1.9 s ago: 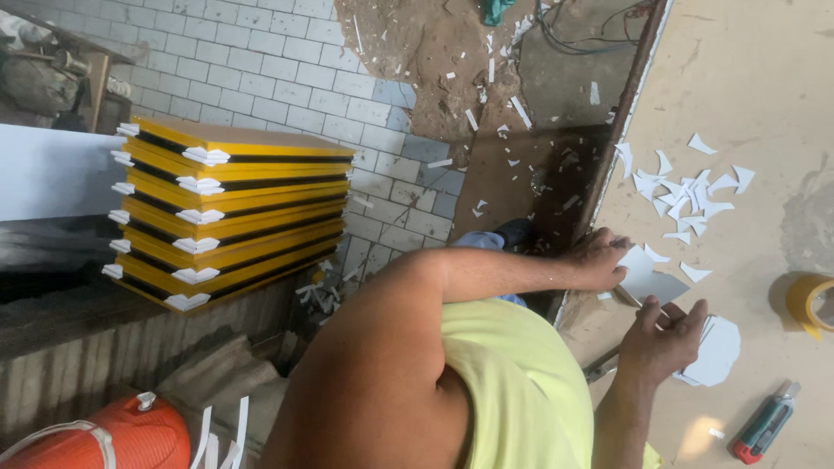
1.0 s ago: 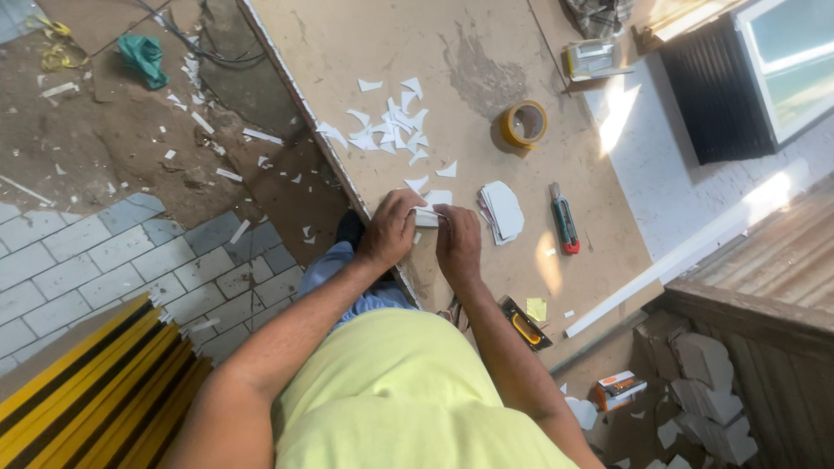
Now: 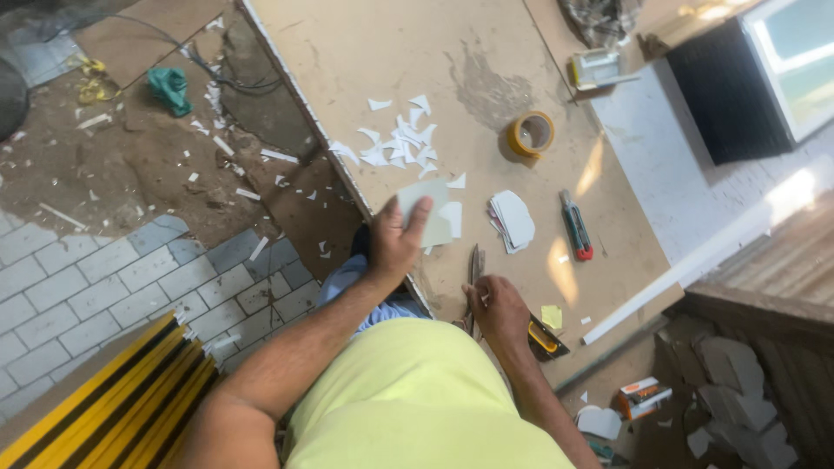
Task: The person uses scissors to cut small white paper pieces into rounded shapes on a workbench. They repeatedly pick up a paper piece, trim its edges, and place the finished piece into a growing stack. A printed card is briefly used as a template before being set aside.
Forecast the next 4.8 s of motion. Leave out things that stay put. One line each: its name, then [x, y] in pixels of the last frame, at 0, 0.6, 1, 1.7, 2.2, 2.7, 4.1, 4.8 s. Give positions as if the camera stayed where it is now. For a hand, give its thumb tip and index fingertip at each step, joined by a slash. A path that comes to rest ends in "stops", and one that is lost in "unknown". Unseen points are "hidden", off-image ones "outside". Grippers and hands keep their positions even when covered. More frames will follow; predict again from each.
large metal scissors: [474, 284] [483, 295] [502, 292] [511, 290] [499, 300] [494, 298] [514, 267] [494, 286]
notched white paper piece: [425, 214] [407, 227] [424, 238] [470, 278] [460, 284] [453, 298] [436, 252] [447, 242]
left hand: [425, 204]/[427, 200] [417, 214]/[416, 207] [441, 221]/[444, 219] [495, 261]/[487, 253] [489, 263]/[491, 262] [487, 279]/[489, 280] [463, 255]/[467, 250] [477, 247]/[481, 239]
right hand: [471, 291]/[481, 287] [466, 330]/[481, 327] [498, 334]/[490, 323] [471, 350]/[470, 302] [470, 354]/[483, 338] [468, 349]/[480, 342] [485, 310]/[482, 301] [463, 334]/[474, 316]

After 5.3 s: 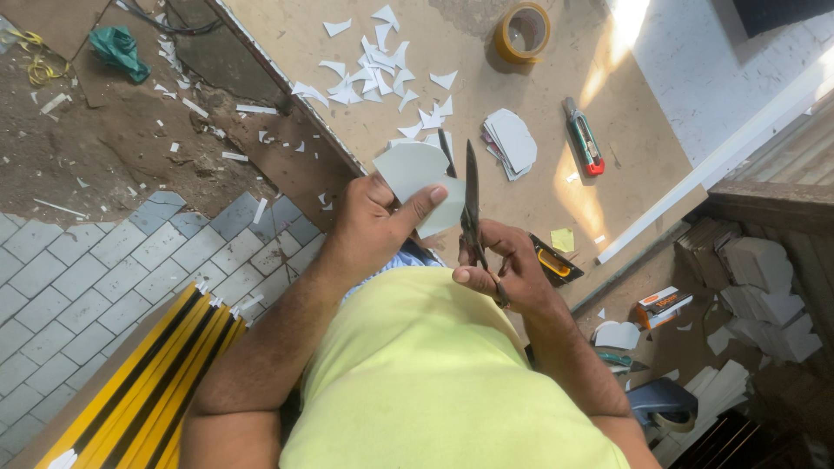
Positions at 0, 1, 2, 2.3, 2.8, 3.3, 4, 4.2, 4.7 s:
large metal scissors: [472, 224] [484, 243] [473, 244] hidden hidden hidden hidden hidden hidden
notched white paper piece: [422, 186] [410, 171] [517, 149] stops
notched white paper piece: [432, 149] [432, 149] [432, 149] [418, 131] [408, 126] [403, 126] [388, 129] [392, 134] [390, 127]
left hand: [440, 192]/[445, 185] [411, 177]/[418, 179] [422, 189]/[427, 176] [413, 190]/[406, 181] [393, 162]/[381, 145] [408, 177]/[394, 146] [408, 179]/[396, 152] [406, 178]/[398, 139] [411, 165]/[420, 152]
right hand: [456, 280]/[468, 265] [490, 278]/[500, 275] [477, 184]/[483, 171] [439, 180]/[446, 179] [439, 178]/[460, 161] [439, 180]/[463, 160] [444, 176]/[455, 157] [447, 181]/[452, 168] [440, 175]/[440, 158]

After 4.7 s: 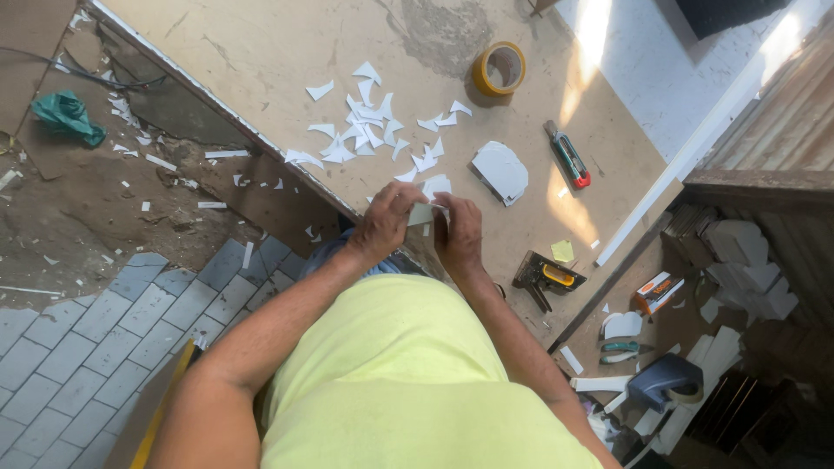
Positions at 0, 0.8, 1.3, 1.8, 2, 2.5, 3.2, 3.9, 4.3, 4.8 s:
large metal scissors: hidden hidden [488, 269] [487, 272] [505, 264] [479, 238] [461, 228] [455, 224] [456, 206] [479, 203]
notched white paper piece: [421, 212] [477, 185] [409, 170] [413, 191] [415, 196] [448, 218] [427, 233] [422, 248] [410, 213] [427, 228]
left hand: [412, 209]/[421, 197] [475, 180]/[476, 176] [405, 154]/[407, 150] [415, 172]/[420, 171] [418, 176]/[424, 174] [453, 191]/[445, 186] [438, 203]/[436, 197] [432, 222]/[443, 227] [408, 189]/[415, 192] [433, 239]/[442, 228]
right hand: [440, 212]/[439, 198] [465, 210]/[478, 192] [495, 302]/[504, 288] [489, 315]/[486, 303] [499, 309]/[494, 299] [450, 311]/[449, 259] [443, 292]/[441, 246] [451, 276]/[452, 258] [456, 248]/[449, 246] [456, 253]/[455, 232]

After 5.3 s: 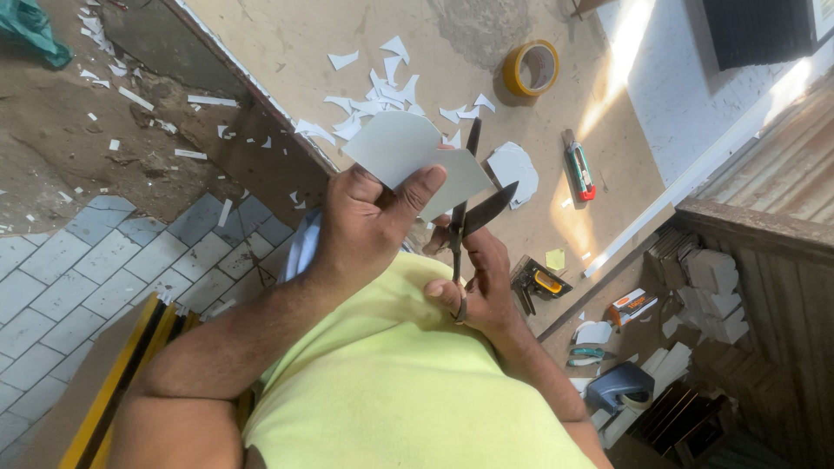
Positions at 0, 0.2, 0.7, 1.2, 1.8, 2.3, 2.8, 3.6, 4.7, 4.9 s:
large metal scissors: [460, 224] [462, 222] [465, 226] [470, 228] [497, 244] [474, 281] stops
notched white paper piece: [417, 165] [420, 169] [424, 169] [429, 173] [401, 148] [481, 188] [503, 163] stops
notched white paper piece: [451, 187] [451, 187] [451, 187] [451, 187] [451, 187] [451, 187] [451, 187] [433, 193] [425, 203] [425, 205]
left hand: [436, 177]/[441, 159] [438, 184]/[445, 166] [446, 187]/[449, 172] [441, 193]/[442, 180] [409, 160]/[415, 152] [472, 209]/[472, 204] [399, 182]/[379, 150] [403, 198]/[382, 169] [411, 196]/[389, 169] [410, 196]/[389, 169]
right hand: [430, 290]/[441, 223] [428, 286]/[439, 228] [428, 278]/[434, 236] [448, 281]/[470, 273] [474, 270]/[490, 283] [505, 243]/[519, 219] [518, 196]/[546, 180] [432, 208]/[459, 173] [426, 224]/[460, 180] [432, 222]/[457, 185]

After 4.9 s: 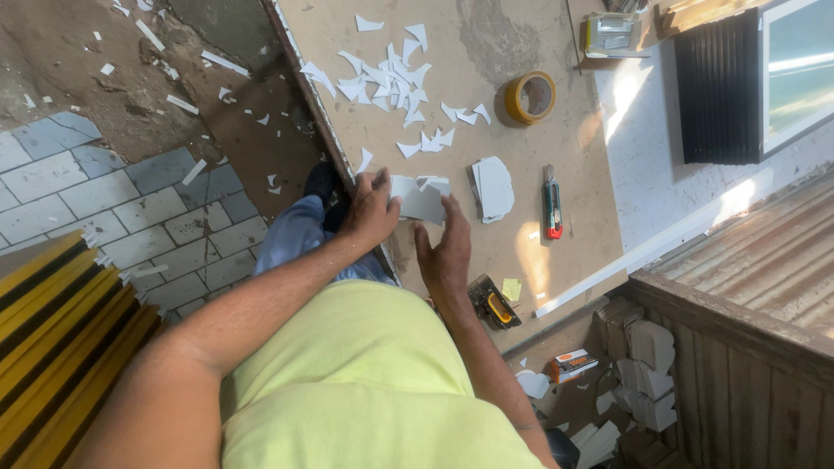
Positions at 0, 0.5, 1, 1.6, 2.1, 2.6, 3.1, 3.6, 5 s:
large metal scissors: [443, 296] [443, 296] [443, 296] [443, 296] [440, 267] [432, 274] [467, 291] [468, 217] [413, 184]
notched white paper piece: [418, 199] [425, 203] [424, 210] [470, 190] [449, 148] [459, 156] [563, 133] [617, 76] [402, 100]
left hand: [399, 200]/[385, 170] [399, 203]/[395, 165] [400, 201]/[412, 193] [435, 185]/[434, 171] [400, 142]/[401, 144] [411, 144]/[407, 152] [459, 159]/[456, 168] [473, 172]/[460, 171] [402, 152]/[402, 166]
right hand: [416, 228]/[449, 196] [439, 213]/[449, 198] [430, 208]/[430, 200] [432, 212]/[449, 196] [428, 290]/[442, 286] [415, 302]/[425, 300] [424, 295]/[433, 301] [405, 256]/[422, 224] [387, 222]/[395, 233]

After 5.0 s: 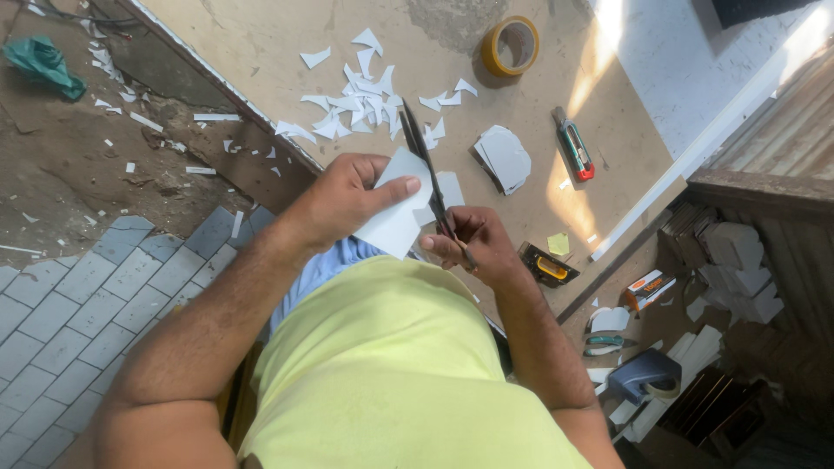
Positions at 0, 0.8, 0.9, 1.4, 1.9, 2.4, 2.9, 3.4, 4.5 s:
large metal scissors: [437, 202] [482, 194] [479, 200] [450, 219] [454, 226] [460, 213] [487, 255] [488, 267] hidden
notched white paper piece: [400, 203] [413, 203] [404, 184] [407, 170] [407, 169] [415, 166] [386, 160] [487, 189] [499, 155]
left hand: [415, 183]/[421, 192] [422, 212]/[429, 209] [418, 191]/[425, 188] [424, 174]/[426, 174] [425, 177]/[432, 174] [428, 179]/[432, 176] [381, 159]/[393, 166] [481, 204]/[483, 193] [401, 189]/[396, 158]
right hand: [426, 243]/[437, 247] [448, 245]/[448, 226] [459, 247]/[450, 233] [421, 283]/[428, 220] [428, 272]/[434, 250] [445, 259]/[463, 257] [469, 285]/[489, 297] [498, 214]/[507, 193] [431, 193]/[462, 163]

